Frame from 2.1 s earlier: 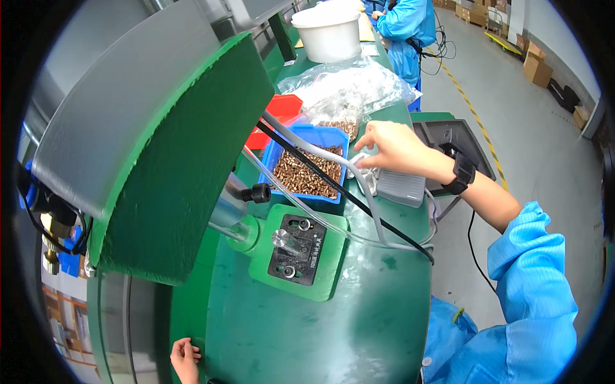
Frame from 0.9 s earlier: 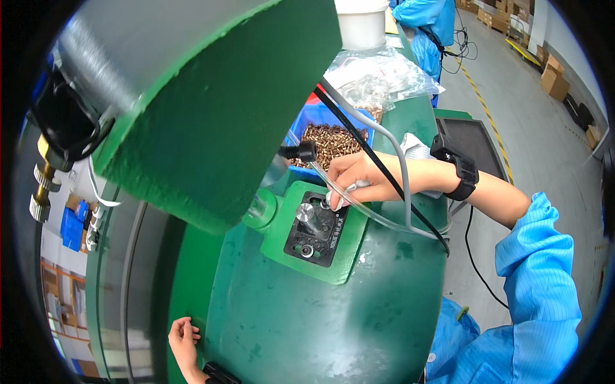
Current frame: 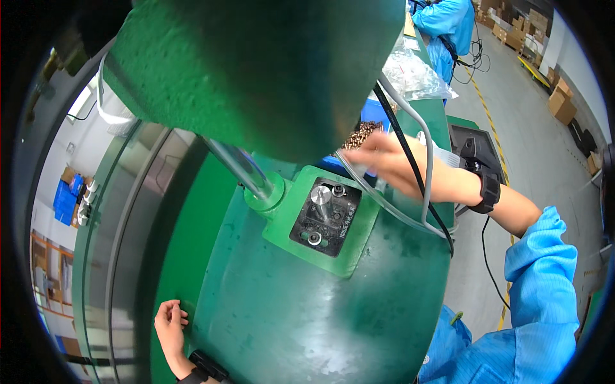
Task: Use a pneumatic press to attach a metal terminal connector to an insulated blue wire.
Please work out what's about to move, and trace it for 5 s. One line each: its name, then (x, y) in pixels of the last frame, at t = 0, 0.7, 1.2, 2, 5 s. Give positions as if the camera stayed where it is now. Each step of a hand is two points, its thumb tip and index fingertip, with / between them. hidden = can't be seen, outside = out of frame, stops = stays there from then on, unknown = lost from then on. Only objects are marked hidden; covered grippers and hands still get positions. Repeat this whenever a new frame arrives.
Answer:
small white wiping cloth: hidden (356, 196) (396, 136) (406, 143) (406, 143)
right hand: (377, 174)/(357, 162) (371, 193)/(357, 190) (416, 141)/(406, 130) (446, 145)/(440, 136) unknown

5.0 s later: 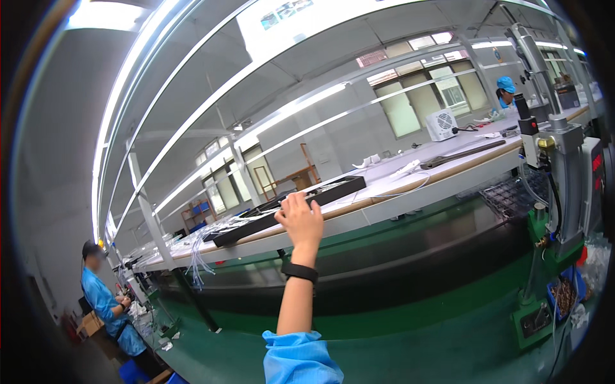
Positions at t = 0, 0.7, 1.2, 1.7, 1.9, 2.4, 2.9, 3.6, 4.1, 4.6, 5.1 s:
white plastic housing with blue wire: hidden hidden hidden hidden hidden (570, 300) (560, 300) (569, 295) (559, 302) (558, 297) (559, 309)
left hand: (314, 202)/(305, 194) (395, 167)/(385, 154) (363, 186)/(361, 175) (537, 365)/(550, 354) (544, 348)/(561, 323) (496, 315)/(498, 294) (505, 319)/(507, 298) stops

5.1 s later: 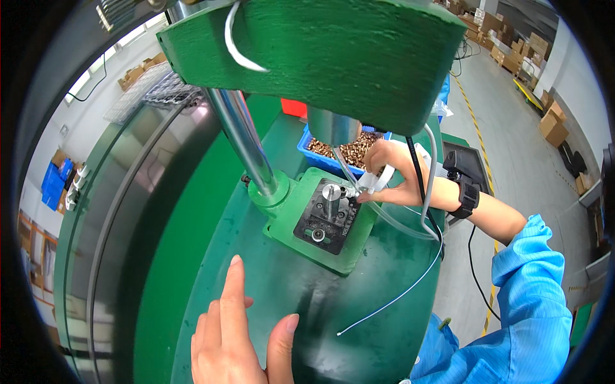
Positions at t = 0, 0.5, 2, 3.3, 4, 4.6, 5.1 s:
white plastic housing with blue wire: (374, 180) (360, 157) (367, 157) (362, 168) (374, 169) (363, 160) (364, 169)
left hand: (282, 316)/(238, 269) (274, 321)/(232, 268) (260, 316)/(222, 266) (268, 316)/(226, 266) (275, 314)/(230, 266) (267, 316)/(224, 267) (269, 317)/(225, 267)
right hand: (365, 204)/(375, 172) (348, 186)/(386, 159) (357, 179)/(364, 149) (356, 180)/(360, 150) (364, 196)/(380, 168) (358, 188)/(345, 144) (360, 198)/(362, 169)

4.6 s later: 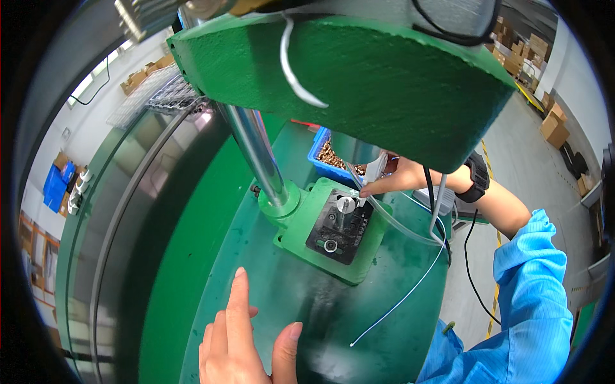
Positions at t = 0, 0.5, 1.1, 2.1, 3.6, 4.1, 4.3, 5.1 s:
white plastic housing with blue wire: (375, 170) (375, 179) (461, 134) (569, 253) (445, 232) (462, 237) (460, 237) (467, 273)
left hand: (286, 326)/(242, 280) (287, 327)/(243, 280) (279, 330)/(237, 281) (485, 312)/(488, 251) (454, 331)/(452, 329) (446, 301)/(445, 297) (439, 296)/(439, 291) (441, 292)/(441, 290)
right hand: (370, 198)/(356, 154) (371, 207)/(373, 178) (434, 145)/(446, 126) (544, 288)/(586, 262) (463, 212)/(439, 223) (396, 193)/(393, 187) (385, 198)/(380, 191) (368, 196)/(362, 188)

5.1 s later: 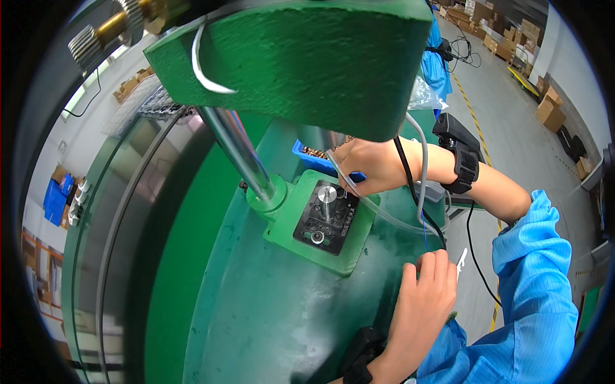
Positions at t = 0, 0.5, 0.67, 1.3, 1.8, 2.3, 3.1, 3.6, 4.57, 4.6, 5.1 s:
right hand: (354, 187)/(349, 179) (364, 196)/(364, 187) (364, 193)/(363, 184) (355, 195)/(353, 180) (363, 194)/(362, 184) (356, 194)/(353, 182) (362, 194)/(359, 186) (356, 193)/(354, 186) (364, 200)/(364, 192) (364, 199)/(365, 191) (365, 194)/(364, 188)

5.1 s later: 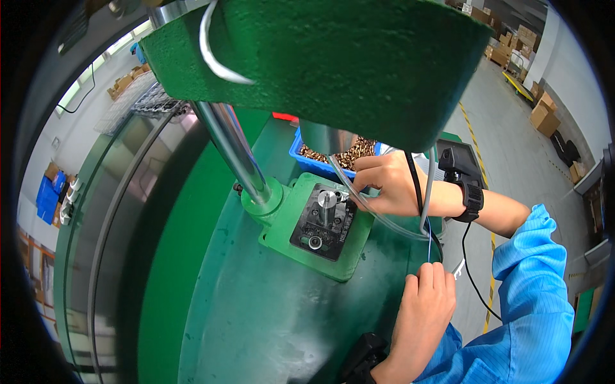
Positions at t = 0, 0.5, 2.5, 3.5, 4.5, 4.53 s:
white plastic housing with blue wire: (458, 270) (458, 271) (458, 271) (459, 274) (456, 282) (455, 282)

